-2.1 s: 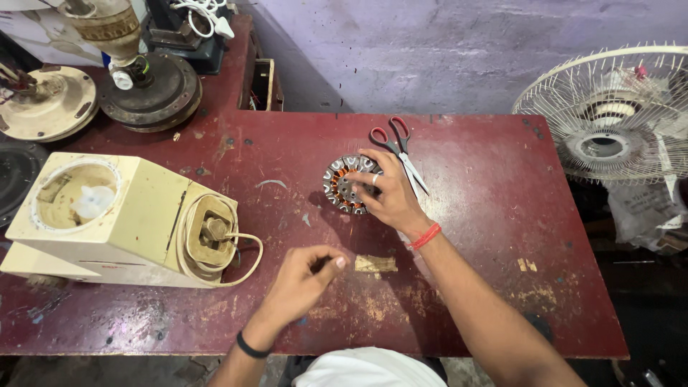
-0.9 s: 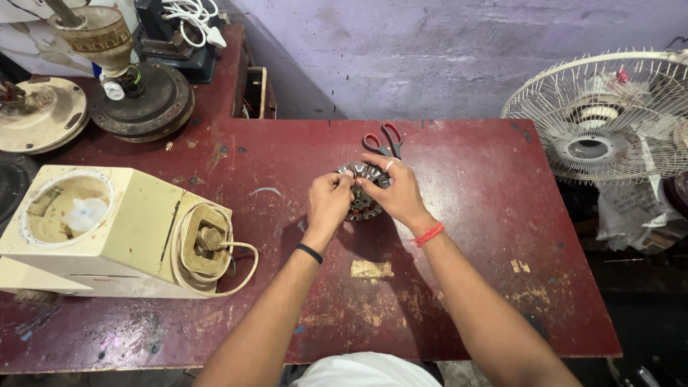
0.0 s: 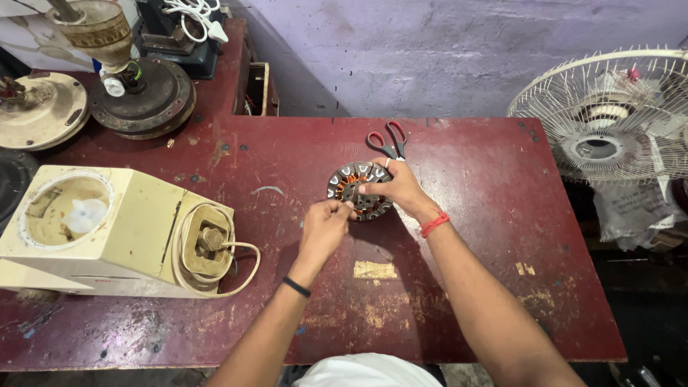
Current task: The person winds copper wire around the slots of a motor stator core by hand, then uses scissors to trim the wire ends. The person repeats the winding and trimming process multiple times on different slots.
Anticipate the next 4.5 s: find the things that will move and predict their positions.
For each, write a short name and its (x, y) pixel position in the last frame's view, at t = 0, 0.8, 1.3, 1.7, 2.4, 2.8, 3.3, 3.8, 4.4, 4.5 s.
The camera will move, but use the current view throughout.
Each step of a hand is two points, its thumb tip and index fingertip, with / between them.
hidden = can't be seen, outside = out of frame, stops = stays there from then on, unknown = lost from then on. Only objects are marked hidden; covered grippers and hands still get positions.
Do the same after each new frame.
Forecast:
thin copper wire: (351, 199) (352, 219) (350, 221) (351, 223) (352, 210) (372, 226) (357, 204) (343, 243) (358, 191) (358, 193)
left hand: (348, 203)/(352, 219) (343, 232)/(353, 235) (345, 237)/(354, 238) (348, 242)/(357, 242) (345, 225)/(343, 225) (359, 196)/(362, 197) (350, 206)/(355, 207) (328, 291)/(333, 291) (356, 189)/(359, 194) (356, 193)/(361, 196)

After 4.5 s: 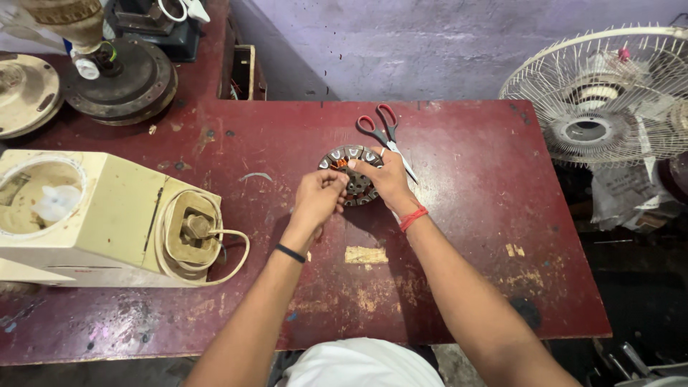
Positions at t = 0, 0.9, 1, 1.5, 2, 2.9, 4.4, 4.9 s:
motor stator core: (353, 176) (347, 165) (344, 165) (339, 144) (332, 146) (330, 149) (305, 181) (308, 181)
red and black scissors: (389, 143) (389, 143) (389, 143) (389, 143) (389, 143) (378, 103) (328, 112) (330, 111)
thin copper wire: (347, 177) (343, 191) (339, 191) (333, 174) (326, 172) (318, 180) (292, 213) (293, 211)
left hand: (344, 177)/(350, 181) (322, 162)/(316, 139) (333, 151)/(332, 134) (323, 131)/(326, 122) (323, 135)/(318, 123) (296, 127)/(308, 138) (297, 137)/(302, 154) (301, 135)/(307, 151)
right hand: (351, 165)/(356, 163) (351, 161)/(356, 148) (349, 160)/(353, 147) (348, 141)/(346, 127) (392, 157)/(408, 141) (371, 122)/(371, 123) (311, 136)/(324, 127) (313, 137)/(325, 131)

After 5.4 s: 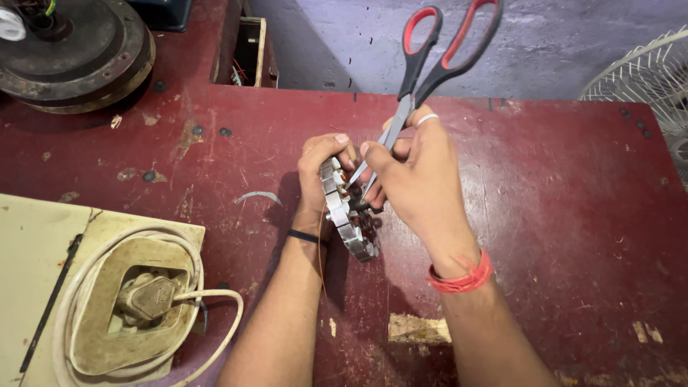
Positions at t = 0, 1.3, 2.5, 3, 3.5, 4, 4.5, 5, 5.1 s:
motor stator core: (348, 209) (399, 170) (395, 173) (401, 175) (403, 171) (403, 171) (400, 177) (410, 176) (410, 177)
red and black scissors: (410, 100) (489, 103) (492, 138) (486, 140) stops
thin copper wire: (320, 249) (399, 235) (393, 220) (398, 216) (394, 219) (399, 183) (395, 160) (399, 155) (399, 155)
left hand: (339, 139)/(344, 165) (390, 127)/(397, 146) (402, 154)/(392, 153) (394, 133)/(385, 138) (394, 188)/(385, 190) (388, 223)/(394, 225) (394, 144)/(401, 139) (390, 130)/(377, 132) (390, 131)/(377, 133)
right hand: (368, 146)/(386, 129) (425, 128)/(434, 133) (464, 177)/(464, 183) (433, 143)/(437, 108) (407, 154)/(406, 123) (409, 155)/(403, 124) (407, 173)/(399, 159) (418, 162)/(418, 128) (414, 157)/(408, 133)

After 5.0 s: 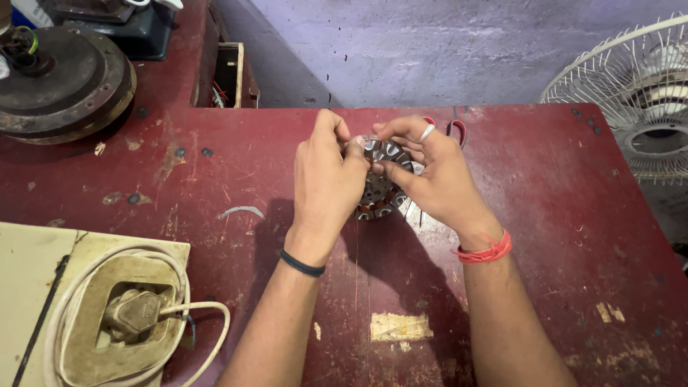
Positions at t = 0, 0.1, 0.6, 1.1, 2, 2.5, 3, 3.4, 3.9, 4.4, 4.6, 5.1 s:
thin copper wire: (365, 161) (365, 161) (364, 161) (368, 165) (365, 178) (369, 186) (370, 186) (375, 180) (363, 236) (362, 190) (361, 180) (348, 224)
left hand: (355, 138)/(343, 140) (355, 139)/(343, 141) (358, 147)/(344, 140) (357, 153)/(345, 145) (352, 191)/(357, 189) (354, 196)/(359, 201) (372, 192)/(377, 204) (375, 177)/(377, 188) (347, 308)/(363, 312) (361, 189)/(369, 194) (352, 189)/(364, 189) (327, 268)/(340, 264)
right hand: (385, 166)/(381, 135) (380, 162)/(372, 140) (376, 160)/(369, 130) (381, 158)/(375, 145) (382, 168)/(374, 154) (379, 168)/(373, 155) (374, 160)/(375, 149) (373, 159)/(378, 150) (375, 160)/(383, 152) (371, 152)/(376, 144) (372, 150)/(374, 142) (368, 153)/(372, 149)

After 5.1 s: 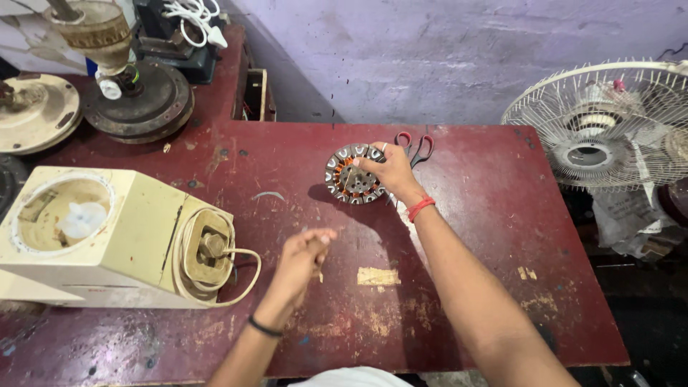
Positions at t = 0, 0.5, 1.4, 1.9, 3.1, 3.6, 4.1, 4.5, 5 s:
thin copper wire: (341, 210) (348, 259) (351, 157) (351, 137) (355, 163) (354, 181) (354, 188) (354, 204) (343, 235)
left hand: (326, 239)/(335, 237) (338, 332)/(353, 345) (345, 152)/(355, 155) (348, 146)/(341, 143) (351, 157)/(356, 165) (351, 184)/(358, 185) (353, 190)/(362, 195) (353, 211)/(363, 215) (334, 280)/(343, 282)
right hand: (356, 161)/(360, 159) (357, 160)/(360, 158) (358, 168)/(354, 159) (365, 158)/(364, 134) (361, 160)/(357, 153) stops

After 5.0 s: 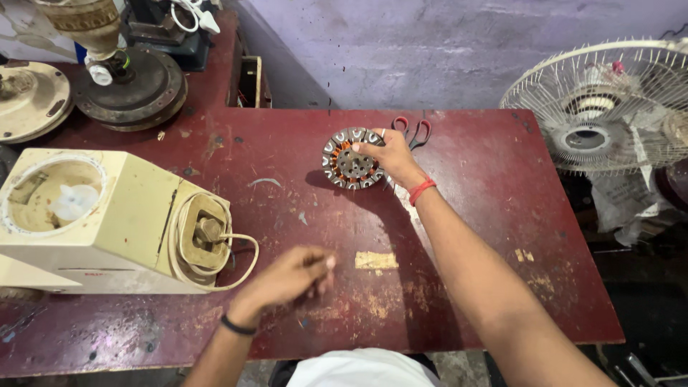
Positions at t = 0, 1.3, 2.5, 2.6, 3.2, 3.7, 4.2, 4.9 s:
thin copper wire: (340, 220) (341, 217) (352, 150) (353, 149) (353, 151) (352, 163) (348, 175) (347, 183)
left hand: (330, 264)/(339, 267) (326, 307)/(332, 311) (345, 146)/(354, 159) (348, 144)/(357, 158) (350, 148)/(358, 158) (348, 163)/(357, 173) (344, 180)/(355, 187) (338, 192)/(350, 193)
right hand: (357, 147)/(354, 142) (355, 148)/(355, 142) (363, 145)/(365, 138) (362, 143)/(372, 127) (359, 147)/(359, 126) (354, 149)/(354, 140) (353, 154)/(355, 138) (353, 152)/(358, 143)

